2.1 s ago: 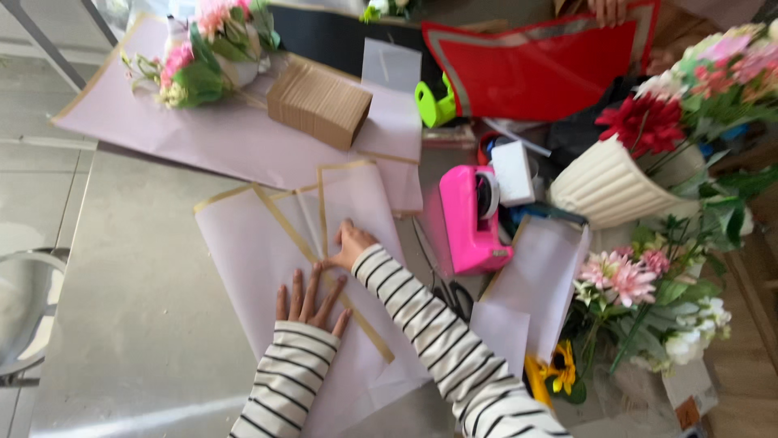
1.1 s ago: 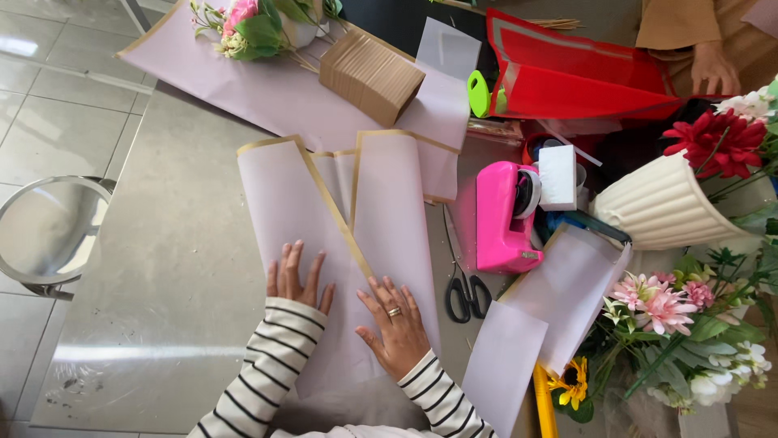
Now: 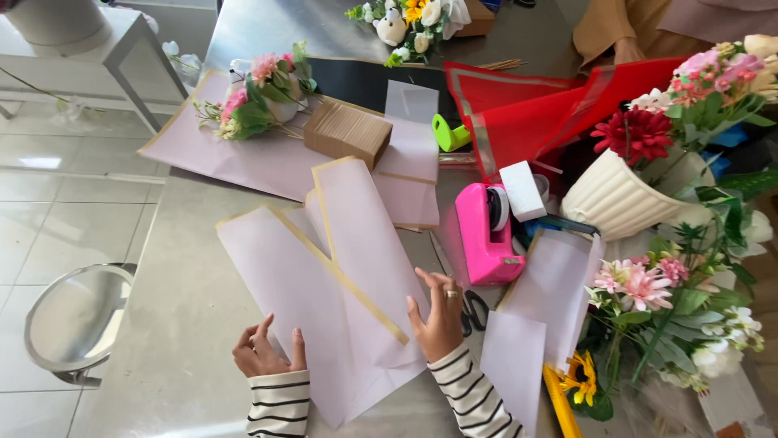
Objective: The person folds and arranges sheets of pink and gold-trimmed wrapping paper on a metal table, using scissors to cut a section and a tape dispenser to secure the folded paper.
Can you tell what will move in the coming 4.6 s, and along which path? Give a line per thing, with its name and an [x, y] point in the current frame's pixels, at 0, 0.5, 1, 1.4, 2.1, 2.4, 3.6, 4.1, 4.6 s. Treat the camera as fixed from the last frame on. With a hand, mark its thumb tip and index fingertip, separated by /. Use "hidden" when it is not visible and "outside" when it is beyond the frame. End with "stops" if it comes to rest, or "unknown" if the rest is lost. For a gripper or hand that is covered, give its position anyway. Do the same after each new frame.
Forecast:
folded pink gold-trimmed wrapping paper: [334, 286] [329, 289] [325, 284] [321, 286] [316, 277] [334, 278] [337, 276] [332, 280] [333, 273]
left hand: [298, 330]/[267, 316] [312, 384]/[322, 367] [328, 391]/[347, 377] [329, 393]/[346, 377] [339, 401]/[348, 381] [332, 390]/[325, 386] [328, 359]/[324, 366] [323, 363]/[324, 337] [320, 367]/[322, 335]
right hand: [411, 296]/[418, 271] [354, 384]/[352, 382] [337, 424]/[333, 409] [334, 417]/[330, 412] [339, 402]/[344, 396] [339, 393]/[349, 395] [347, 391]/[335, 373] [340, 383]/[341, 357] [336, 364]/[348, 361]

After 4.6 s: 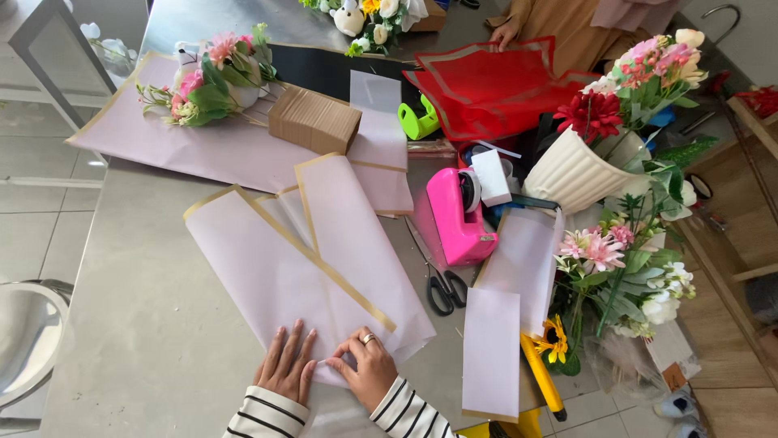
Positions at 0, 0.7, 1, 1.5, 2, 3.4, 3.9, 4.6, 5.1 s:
left hand: [311, 366]/[310, 333] [315, 367]/[304, 332] [305, 364]/[298, 365] [302, 362]/[292, 370] [297, 360]/[277, 363] [344, 389]/[319, 353] [346, 387]/[319, 349] [348, 386]/[322, 349] [354, 386]/[326, 351]
right hand: [328, 360]/[339, 356] [330, 356]/[341, 353] [338, 353]/[347, 353] [329, 404]/[320, 375] [328, 404]/[315, 372] [484, 233]/[492, 235] [493, 248]/[490, 254] [375, 328]/[375, 329] [336, 353]/[347, 350]

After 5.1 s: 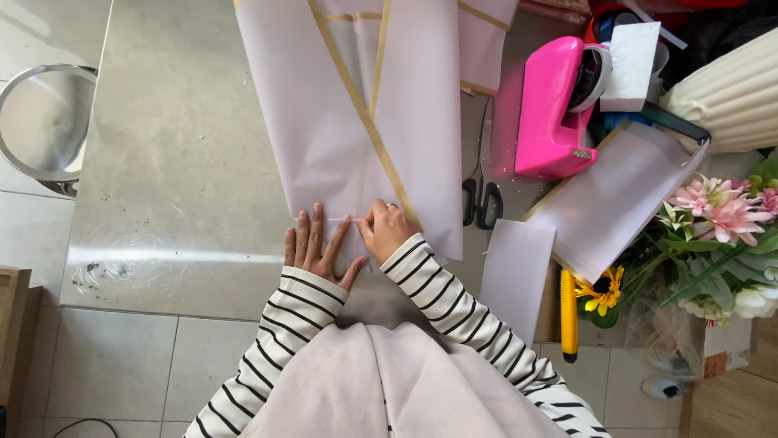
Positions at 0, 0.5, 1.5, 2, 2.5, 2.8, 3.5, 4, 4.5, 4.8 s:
folded pink gold-trimmed wrapping paper: [362, 122] [363, 128] [342, 124] [340, 122] [335, 116] [336, 107] [332, 106] [334, 106] [348, 137] [340, 138]
left hand: [368, 259]/[347, 218] [366, 258]/[354, 219] [373, 250]/[372, 213] [372, 251]/[372, 213] [358, 239]/[359, 211] [357, 242]/[363, 213] [363, 257]/[366, 218] [363, 238]/[354, 201] [351, 282]/[347, 239] [334, 235]/[326, 197]
right hand: [360, 221]/[372, 221] [400, 212]/[420, 211] [405, 237]/[389, 231] [399, 230]/[401, 225] [383, 210]/[392, 208] [382, 208]/[393, 206] [367, 248]/[364, 212] [366, 262]/[362, 226] [334, 191]/[320, 157] [326, 175]/[312, 143]

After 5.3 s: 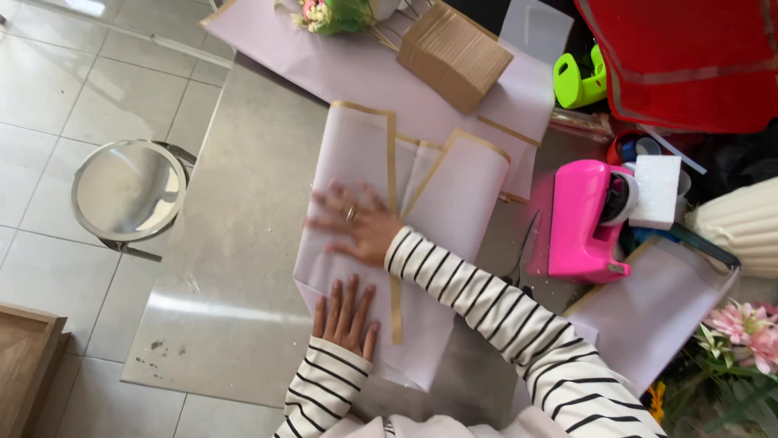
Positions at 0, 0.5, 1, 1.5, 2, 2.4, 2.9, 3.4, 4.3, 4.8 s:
left hand: [375, 324]/[369, 287] [374, 324]/[367, 287] [373, 321]/[369, 286] [378, 325]/[374, 289] [375, 327]/[369, 292] [379, 327]/[373, 290] [399, 379]/[405, 353] [391, 376]/[394, 343] [392, 381]/[397, 348] [395, 360]/[399, 343]
right hand: [332, 241]/[314, 212] [299, 166]/[281, 137] [476, 189]/[479, 161] [440, 363]/[432, 350] [430, 363]/[419, 350] [434, 360]/[433, 353] [415, 330]/[423, 322] [409, 333]/[417, 320] [529, 311]/[521, 291] [621, 250]/[630, 251]

